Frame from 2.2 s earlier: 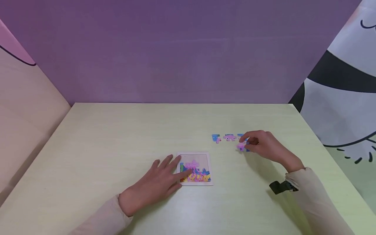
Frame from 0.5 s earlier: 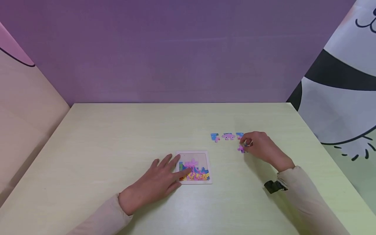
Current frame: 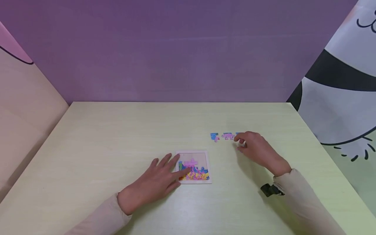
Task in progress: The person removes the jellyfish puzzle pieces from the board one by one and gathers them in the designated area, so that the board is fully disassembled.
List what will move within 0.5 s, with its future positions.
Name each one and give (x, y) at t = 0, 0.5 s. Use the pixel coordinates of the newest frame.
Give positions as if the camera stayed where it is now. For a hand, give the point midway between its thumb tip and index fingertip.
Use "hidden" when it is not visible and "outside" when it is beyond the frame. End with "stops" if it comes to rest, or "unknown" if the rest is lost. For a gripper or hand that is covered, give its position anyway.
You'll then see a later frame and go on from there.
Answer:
right hand: (242, 144) (232, 148)

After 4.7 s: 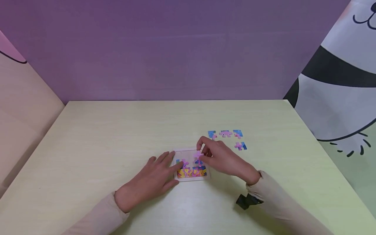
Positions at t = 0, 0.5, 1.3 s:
pink and purple cross-shaped puzzle piece: (199, 159) (212, 150) (224, 143)
right hand: (205, 154) (218, 146) (229, 138)

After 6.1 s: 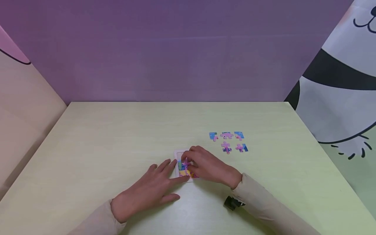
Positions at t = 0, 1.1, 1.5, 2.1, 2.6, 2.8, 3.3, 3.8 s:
green and pink puzzle piece: (184, 165) (185, 163) (193, 155) (213, 141) (214, 145) (214, 148) stops
right hand: (192, 165) (193, 160) (203, 154) (221, 141) (222, 143) (222, 146) stops

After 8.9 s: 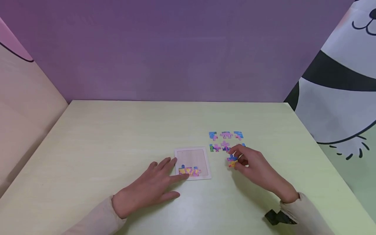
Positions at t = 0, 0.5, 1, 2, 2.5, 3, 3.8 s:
blue, yellow and red corner puzzle piece: (232, 161) (241, 159) (246, 160) (247, 160) (246, 160) (247, 161) hidden
right hand: (237, 158) (243, 156) (249, 156) (250, 158) (250, 157) (251, 155) (229, 160)

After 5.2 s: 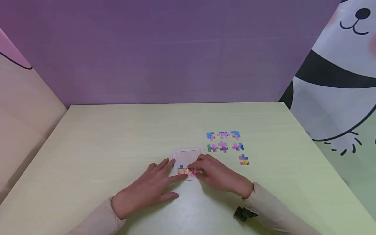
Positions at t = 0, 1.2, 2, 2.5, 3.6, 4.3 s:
yellow and pink edge puzzle piece: (192, 172) (192, 172) (192, 171) (192, 170) (216, 156) (225, 157)
right hand: (199, 172) (200, 171) (199, 169) (200, 167) (223, 155) (230, 155)

